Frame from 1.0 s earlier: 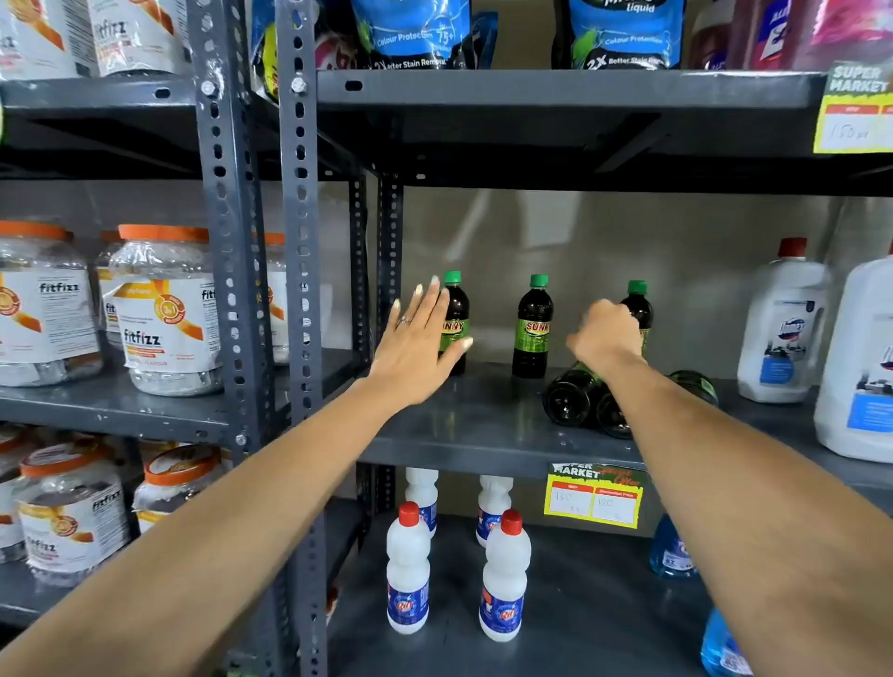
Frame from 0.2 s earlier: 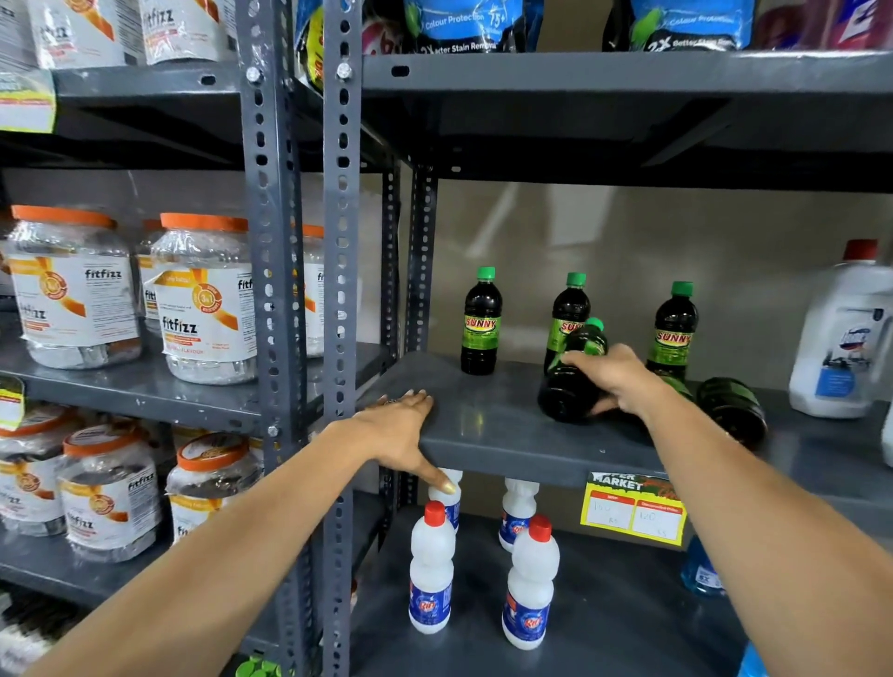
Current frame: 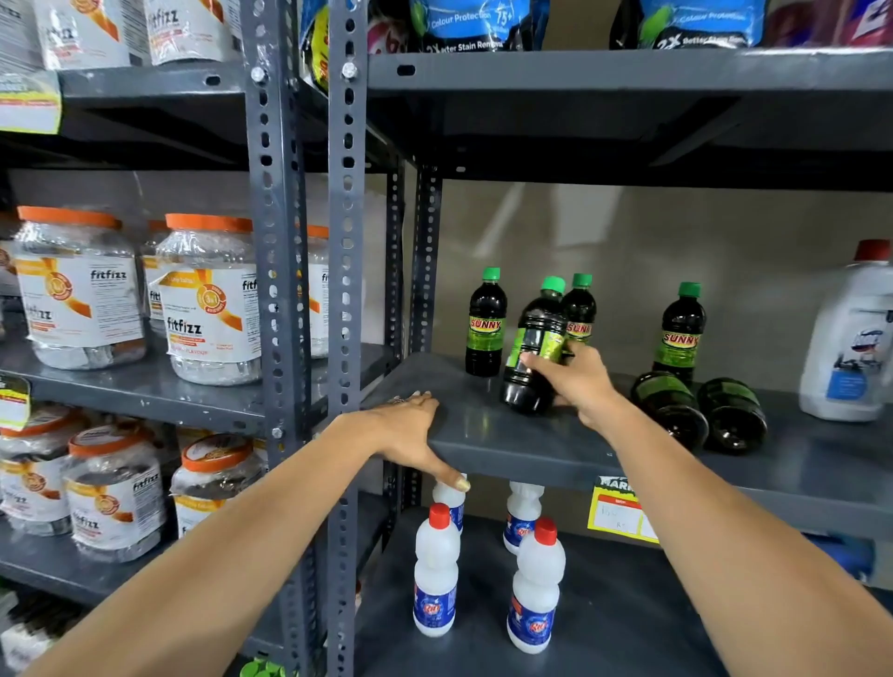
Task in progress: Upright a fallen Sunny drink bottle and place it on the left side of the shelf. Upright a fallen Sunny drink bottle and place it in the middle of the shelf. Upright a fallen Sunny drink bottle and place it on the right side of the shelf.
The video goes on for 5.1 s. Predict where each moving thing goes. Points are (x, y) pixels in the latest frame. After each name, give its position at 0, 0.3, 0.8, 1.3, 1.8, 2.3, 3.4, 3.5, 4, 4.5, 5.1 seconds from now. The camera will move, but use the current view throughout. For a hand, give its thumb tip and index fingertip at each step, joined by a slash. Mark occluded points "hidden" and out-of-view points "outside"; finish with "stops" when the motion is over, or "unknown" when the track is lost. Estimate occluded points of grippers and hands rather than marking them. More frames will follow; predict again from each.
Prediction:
dark Sunny bottle with green cap: (536, 349) (496, 347) (491, 346) (484, 344) stops
dark Sunny bottle with green cap: (668, 406) (668, 406) (668, 406) (668, 406) (668, 406) (668, 406) (615, 359) (611, 357) (605, 355) stops
dark Sunny bottle with green cap: (731, 413) (731, 413) (731, 413) (731, 413) (731, 413) (731, 413) (731, 413) (731, 413) (731, 413) (731, 413) (763, 423)
left hand: (464, 487)/(437, 401) (469, 485)/(435, 396) (469, 484)/(436, 395) (470, 484)/(436, 394) (472, 483)/(438, 395) (554, 485)/(521, 413) (580, 487)/(536, 408) (580, 487)/(535, 408) (581, 485)/(536, 409) (583, 484)/(537, 409) (687, 524)/(646, 434)
right hand: (521, 357)/(539, 352) (485, 374)/(508, 342) (478, 384)/(505, 349) (476, 387)/(502, 353) (468, 387)/(492, 363) (617, 353)/(647, 349) (605, 381)/(627, 349) (593, 380)/(627, 348) (585, 389)/(618, 354) (578, 388)/(615, 361) (727, 395)/(750, 421)

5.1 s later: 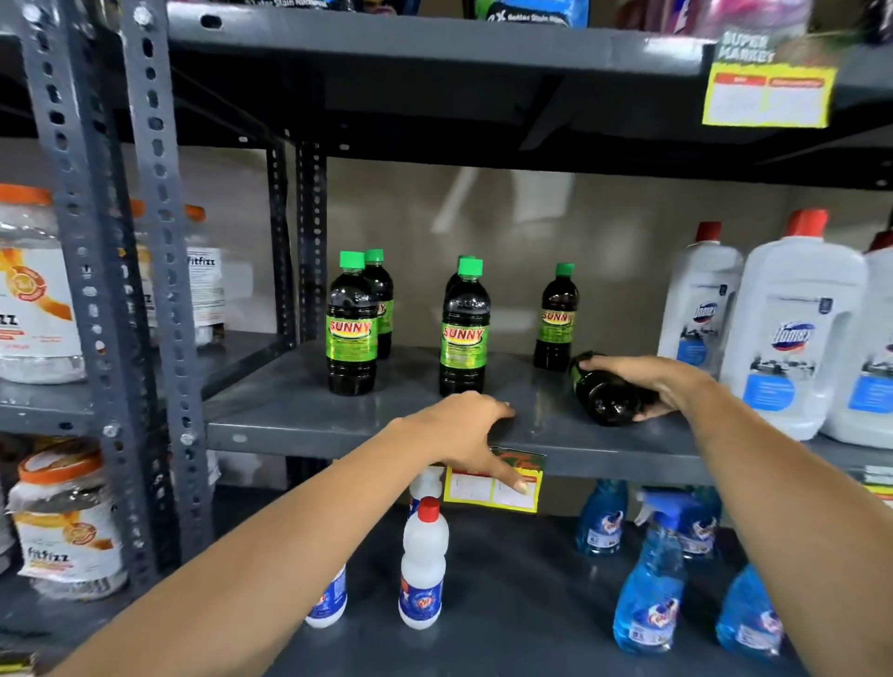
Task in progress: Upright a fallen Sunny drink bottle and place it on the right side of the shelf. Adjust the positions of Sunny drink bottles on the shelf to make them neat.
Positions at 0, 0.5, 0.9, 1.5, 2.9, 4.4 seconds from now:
dark Sunny bottle with green cap: (352, 327) (352, 327) (352, 327) (352, 327) (352, 327) (333, 332)
dark Sunny bottle with green cap: (607, 389) (593, 343) (592, 342) (584, 342) (598, 350) (589, 350)
left hand: (528, 487)/(507, 406) (527, 472)/(515, 399) (525, 472)/(514, 398) (525, 471)/(514, 400) (492, 378)/(459, 360) (327, 473)/(276, 383)
right hand: (578, 365)/(603, 388) (578, 365)/(599, 351) (576, 388)/(593, 351) (578, 387)/(597, 349) (577, 394)/(600, 373) (305, 375)/(337, 348)

